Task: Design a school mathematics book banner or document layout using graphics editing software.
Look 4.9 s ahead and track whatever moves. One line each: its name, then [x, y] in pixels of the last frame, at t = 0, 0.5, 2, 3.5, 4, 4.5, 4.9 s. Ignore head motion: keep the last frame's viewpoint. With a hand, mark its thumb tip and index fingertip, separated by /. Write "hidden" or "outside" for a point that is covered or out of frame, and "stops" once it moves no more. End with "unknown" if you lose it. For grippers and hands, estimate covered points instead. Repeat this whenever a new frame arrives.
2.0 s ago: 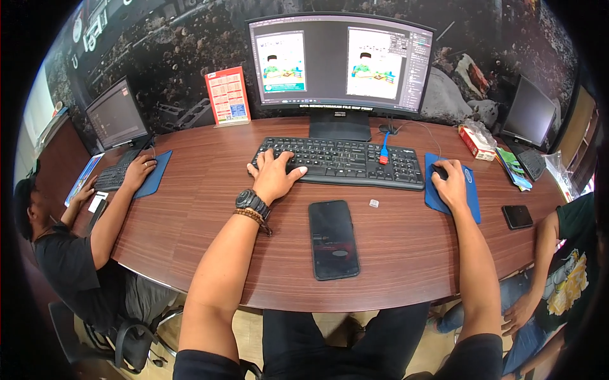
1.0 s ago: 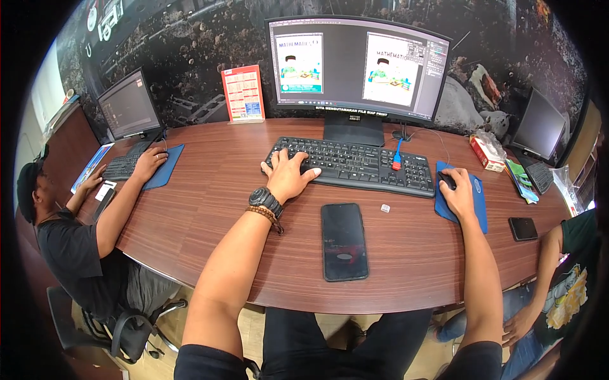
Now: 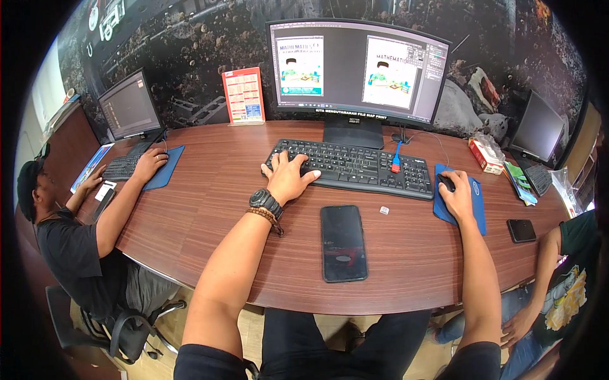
left hand: [318, 175]/[305, 159] [317, 174]/[305, 159] [310, 173]/[280, 153] [289, 163]/[291, 156] [288, 165]/[291, 159] [290, 167]/[292, 158] [297, 164]/[289, 152]
right hand: [443, 185]/[445, 175] [443, 185]/[446, 175] [445, 185]/[448, 175] [370, 169]/[367, 166] [340, 161]/[339, 151] [420, 168]/[418, 163] [446, 184]/[451, 175]

